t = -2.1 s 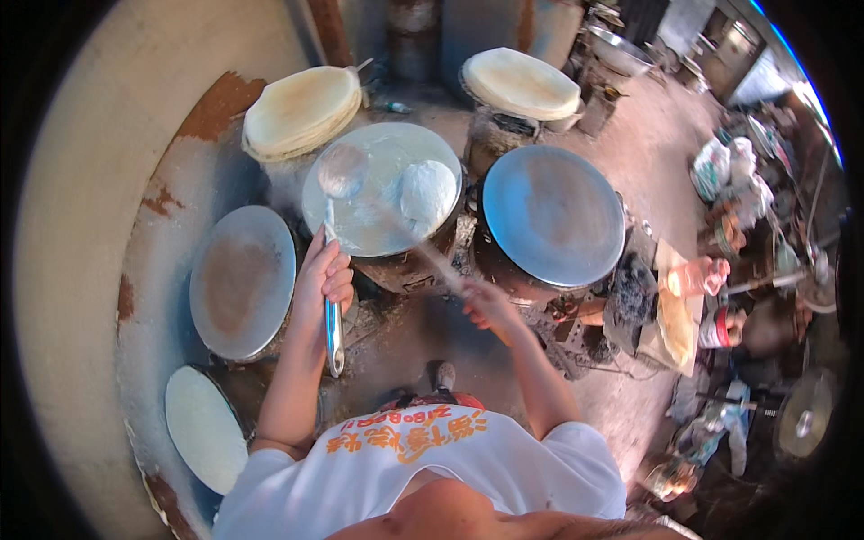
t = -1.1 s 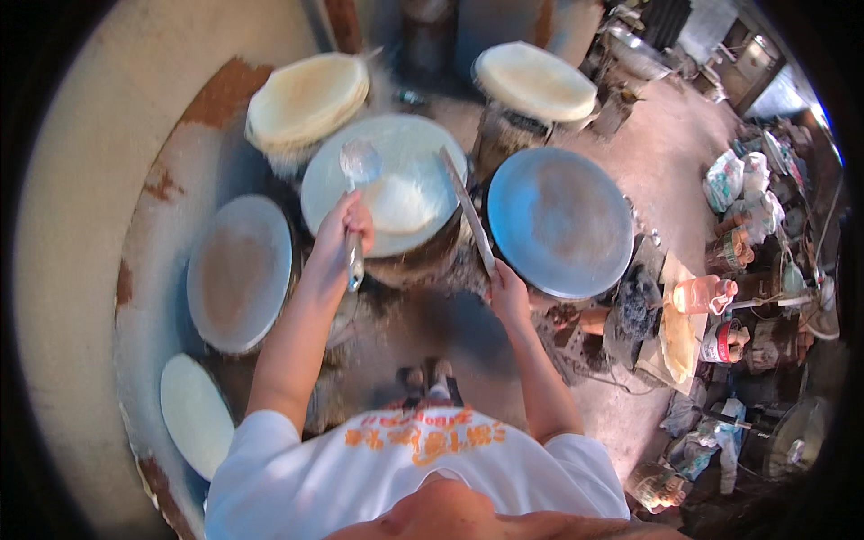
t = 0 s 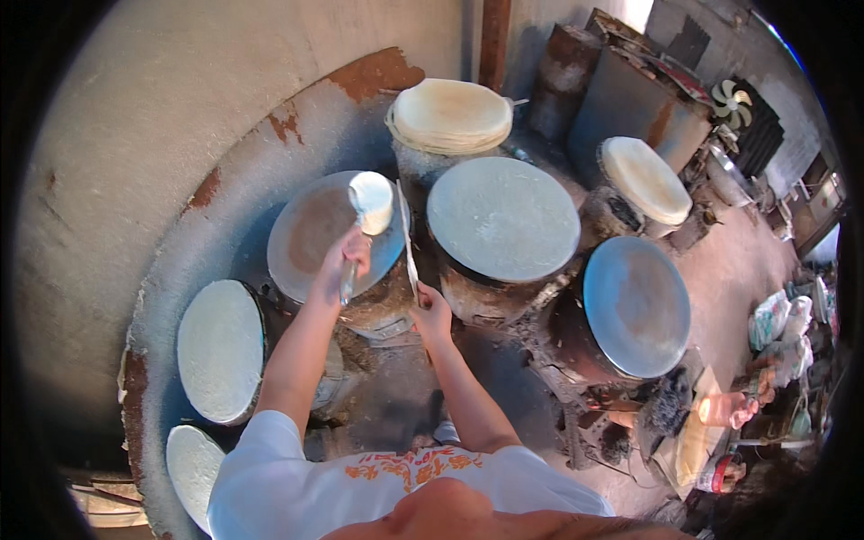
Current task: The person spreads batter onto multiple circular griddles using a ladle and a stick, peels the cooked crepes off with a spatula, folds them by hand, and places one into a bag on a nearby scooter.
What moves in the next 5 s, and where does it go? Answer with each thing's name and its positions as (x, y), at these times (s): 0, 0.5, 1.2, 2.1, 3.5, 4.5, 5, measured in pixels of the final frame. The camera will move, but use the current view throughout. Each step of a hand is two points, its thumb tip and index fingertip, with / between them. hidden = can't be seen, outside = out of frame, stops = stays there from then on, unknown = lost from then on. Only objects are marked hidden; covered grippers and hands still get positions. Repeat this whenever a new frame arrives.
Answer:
metal ladle: (360, 232) (347, 219) (306, 238) (278, 268) (348, 310) (305, 302) (237, 346)
long flat wooden spreading stick: (409, 254) (402, 227) (392, 224) (343, 217) (333, 260) (396, 269) (350, 330)
left hand: (357, 226)/(355, 231) (353, 219)/(351, 203) (311, 242)/(306, 224) (287, 268)/(273, 255) (377, 346)/(355, 329) (322, 316)/(297, 294) (243, 353)/(233, 326)
right hand: (410, 303)/(418, 284) (410, 285)/(413, 259) (410, 283)/(403, 263) (384, 240)/(372, 232) (387, 242)/(375, 243) (456, 277)/(444, 271) (353, 350)/(357, 338)

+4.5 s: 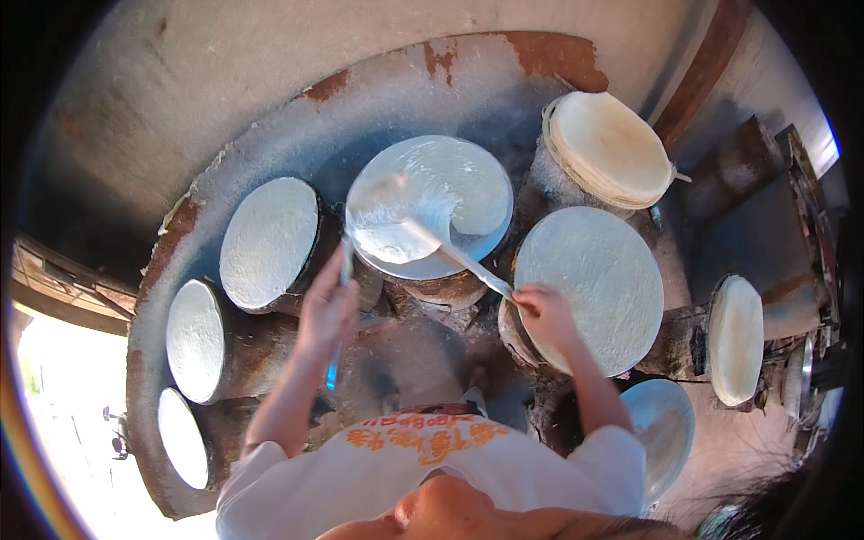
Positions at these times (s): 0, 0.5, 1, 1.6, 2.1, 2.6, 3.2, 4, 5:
metal ladle: (347, 259) (258, 270) (270, 274) (390, 229) (401, 231) (429, 271) (478, 445) (655, 493) (668, 422)
long flat wooden spreading stick: (466, 263) (391, 286) (426, 307) (470, 252) (501, 263) (449, 294) (483, 398) (650, 507) (665, 473)
left hand: (354, 283)/(345, 245) (258, 283)/(265, 247) (276, 290)/(278, 252) (391, 237)/(401, 209) (406, 215)/(394, 226) (427, 259)/(424, 263) (483, 438)/(486, 455) (661, 495)/(667, 491) (659, 432)/(678, 422)
right hand: (515, 310)/(508, 298) (382, 306)/(392, 296) (426, 337)/(430, 323) (481, 300)/(487, 280) (515, 303)/(518, 289) (454, 323)/(459, 308) (500, 450)/(512, 432) (599, 516)/(620, 517) (605, 505)/(623, 498)

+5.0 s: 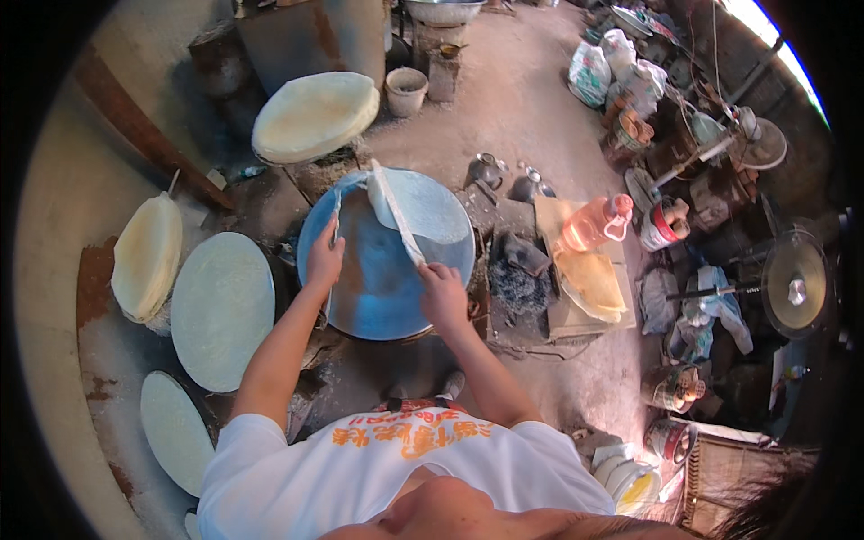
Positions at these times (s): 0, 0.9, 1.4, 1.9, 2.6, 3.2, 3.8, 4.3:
metal ladle: (335, 229) (318, 299) (326, 336) (373, 353) (391, 371) (379, 389) (285, 435) (301, 426)
long flat wooden spreading stick: (398, 219) (383, 220) (361, 251) (378, 272) (404, 279) (445, 308) (379, 360) (403, 362)
left hand: (344, 240)/(338, 214) (339, 304)/(315, 287) (349, 345)/(320, 328) (389, 367)/(366, 347) (409, 396)/(393, 376) (406, 412)/(379, 390) (315, 460)/(283, 430) (330, 452)/(299, 421)
right hand: (435, 290)/(425, 268) (438, 250)/(422, 244) (428, 261)/(411, 257) (449, 254)/(433, 251) (458, 250)/(439, 249) (513, 307)/(499, 302) (388, 392)/(389, 377) (421, 399)/(418, 383)

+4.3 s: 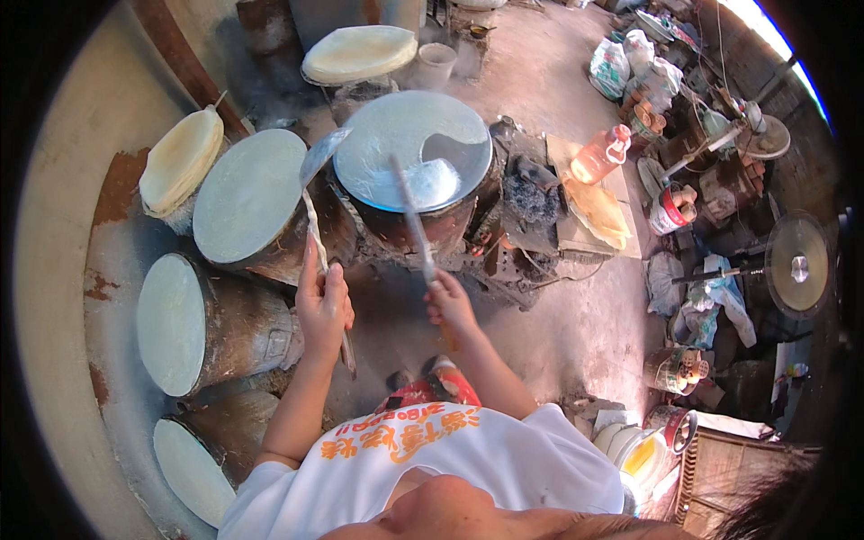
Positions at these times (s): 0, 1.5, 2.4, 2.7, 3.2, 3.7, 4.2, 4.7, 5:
metal ladle: (316, 236) (433, 149) (415, 162) (437, 191) (401, 310) (531, 533) outside stops
long flat wooden spreading stick: (420, 243) (519, 136) (505, 169) (477, 190) (433, 215) outside outside outside outside
left hand: (338, 269)/(315, 236) (436, 170)/(417, 147) (414, 151)/(410, 159) (427, 191)/(433, 205) (401, 329)/(423, 342) (530, 539)/(532, 537) outside outside outside
right hand: (433, 283)/(431, 271) (523, 193)/(518, 177) (528, 223)/(521, 209) (482, 232)/(474, 219) (497, 222)/(486, 214) (409, 500)/(397, 512) outside (494, 532)/(502, 534) (465, 522)/(460, 528)

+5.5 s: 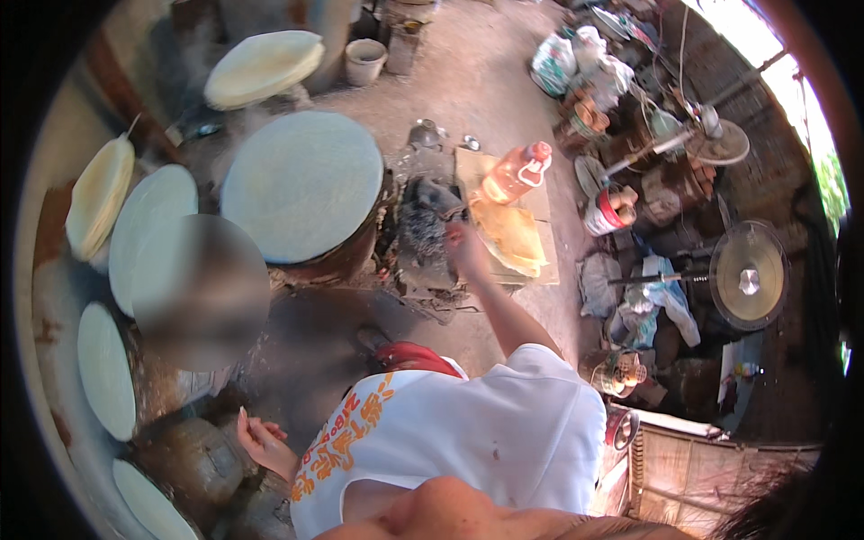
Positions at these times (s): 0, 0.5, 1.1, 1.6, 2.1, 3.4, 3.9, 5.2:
folded golden crepe: (510, 236) (498, 244) (507, 237) (303, 175) (292, 152) hidden hidden hidden
left hand: (252, 423)/(243, 412) (247, 331)/(242, 319) (271, 319)/(266, 304) (253, 381)/(243, 368) (260, 387)/(251, 376) outside outside outside
right hand: (442, 246)/(446, 234) (518, 236)/(526, 247) (535, 235)/(525, 221) (323, 160)/(323, 154) (314, 179)/(298, 174) (266, 500)/(267, 504) outside outside

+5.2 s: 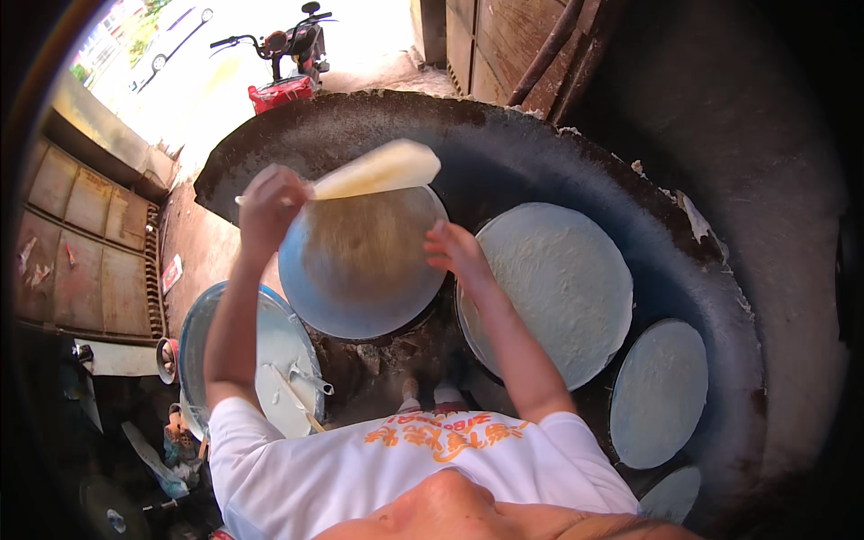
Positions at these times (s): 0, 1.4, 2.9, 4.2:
metal ladle: (308, 379) (308, 379) (308, 379) (288, 384)
large round pale crepe: (362, 174) outside hidden hidden
left hand: (309, 196)/(301, 194) outside (310, 413)/(285, 405) (288, 384)/(287, 380)
right hand: (440, 226)/(435, 226) outside (380, 446)/(379, 431) (332, 421)/(331, 410)

